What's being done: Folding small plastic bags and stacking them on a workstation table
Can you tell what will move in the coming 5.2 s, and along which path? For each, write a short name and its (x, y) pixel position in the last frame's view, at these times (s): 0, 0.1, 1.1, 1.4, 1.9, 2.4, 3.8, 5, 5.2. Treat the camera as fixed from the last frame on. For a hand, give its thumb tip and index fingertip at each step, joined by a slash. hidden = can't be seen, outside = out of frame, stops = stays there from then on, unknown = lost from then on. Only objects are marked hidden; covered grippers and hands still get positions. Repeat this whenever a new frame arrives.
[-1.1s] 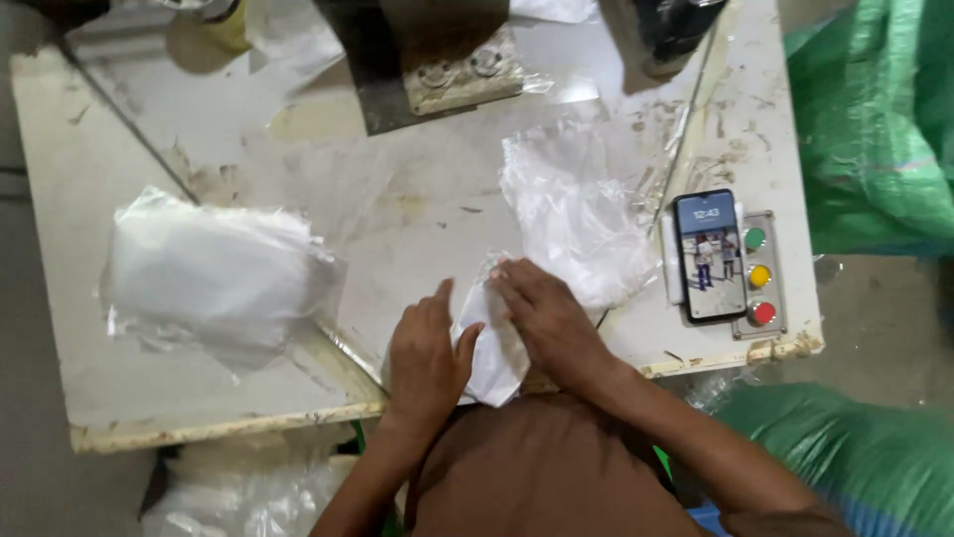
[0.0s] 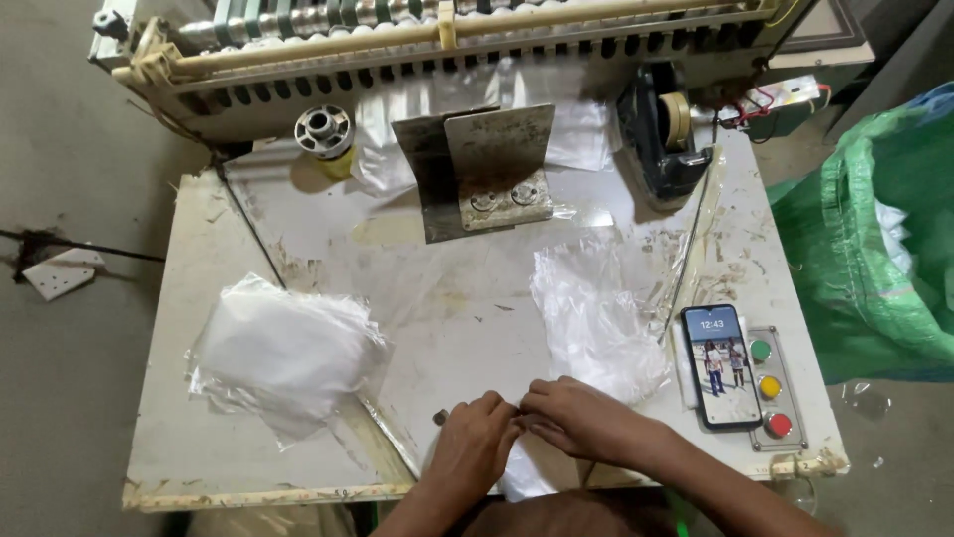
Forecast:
folded packet of plastic bags: (522, 464) (523, 461) (507, 358) (512, 357) (529, 362) (609, 318) stops
bunch of small plastic bags: (596, 321) (596, 321) (596, 321) (596, 321) (596, 321) (578, 324) (500, 507) (490, 449) (498, 427)
left hand: (521, 427)/(515, 414) (522, 425)/(515, 419) (488, 396)/(517, 372) (501, 388)/(521, 371) (533, 392)/(551, 379) (522, 323)/(514, 309) (461, 507)/(474, 501) (333, 368)/(317, 359) (351, 387)/(342, 386)
right hand: (529, 422)/(527, 419) (531, 419)/(533, 425) (684, 127)/(674, 148) (697, 196)/(687, 207) (561, 399)/(574, 393) (590, 314)/(618, 302) (513, 500)/(480, 494) (501, 433)/(485, 439) (516, 408)/(500, 407)

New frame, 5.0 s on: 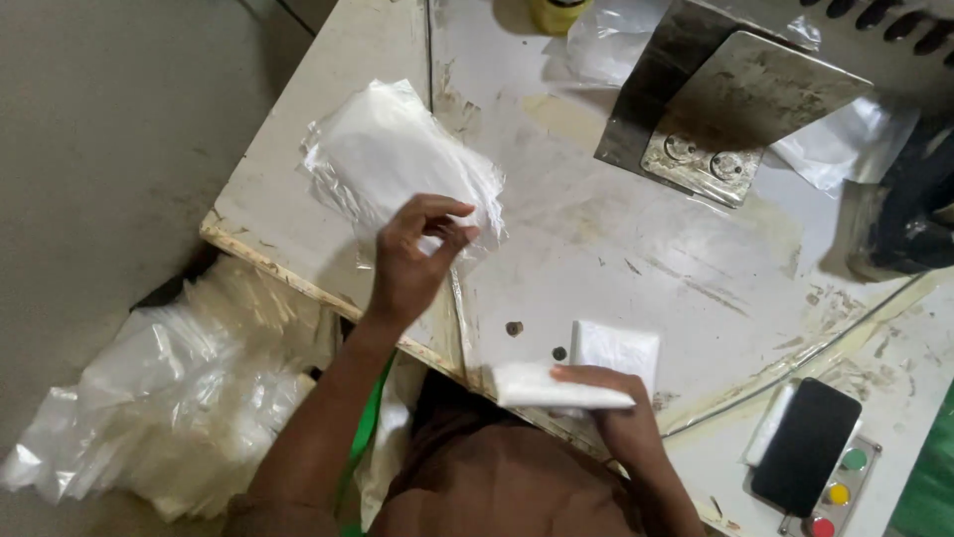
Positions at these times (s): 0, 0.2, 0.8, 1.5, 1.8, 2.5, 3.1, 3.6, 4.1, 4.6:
bunch of small plastic bags: (555, 388) (561, 370) (571, 349) (599, 292) (598, 329) (608, 344) (600, 337) (579, 394) (578, 408) (622, 377)
single clear plastic bag: hidden (413, 174) (540, 352) (584, 273) (595, 327) (610, 344) (602, 337) (581, 394) (580, 409) (623, 378)
left hand: (477, 231)/(469, 213) (455, 253)/(447, 247) (546, 330)/(567, 324) (647, 329)/(661, 324) (650, 410)/(681, 388) (600, 359)/(607, 297) (574, 354)/(576, 296) (583, 365)/(581, 359) (590, 375)/(578, 370) (621, 344)/(629, 348)
right hand: (577, 381)/(557, 377) (591, 365)/(576, 355) (595, 357)/(591, 342) (629, 335)/(619, 330) (630, 354)/(630, 358) (626, 354)/(645, 315) (609, 356)/(628, 318) (605, 369)/(603, 364) (600, 377)/(602, 384) (665, 355)/(670, 319)

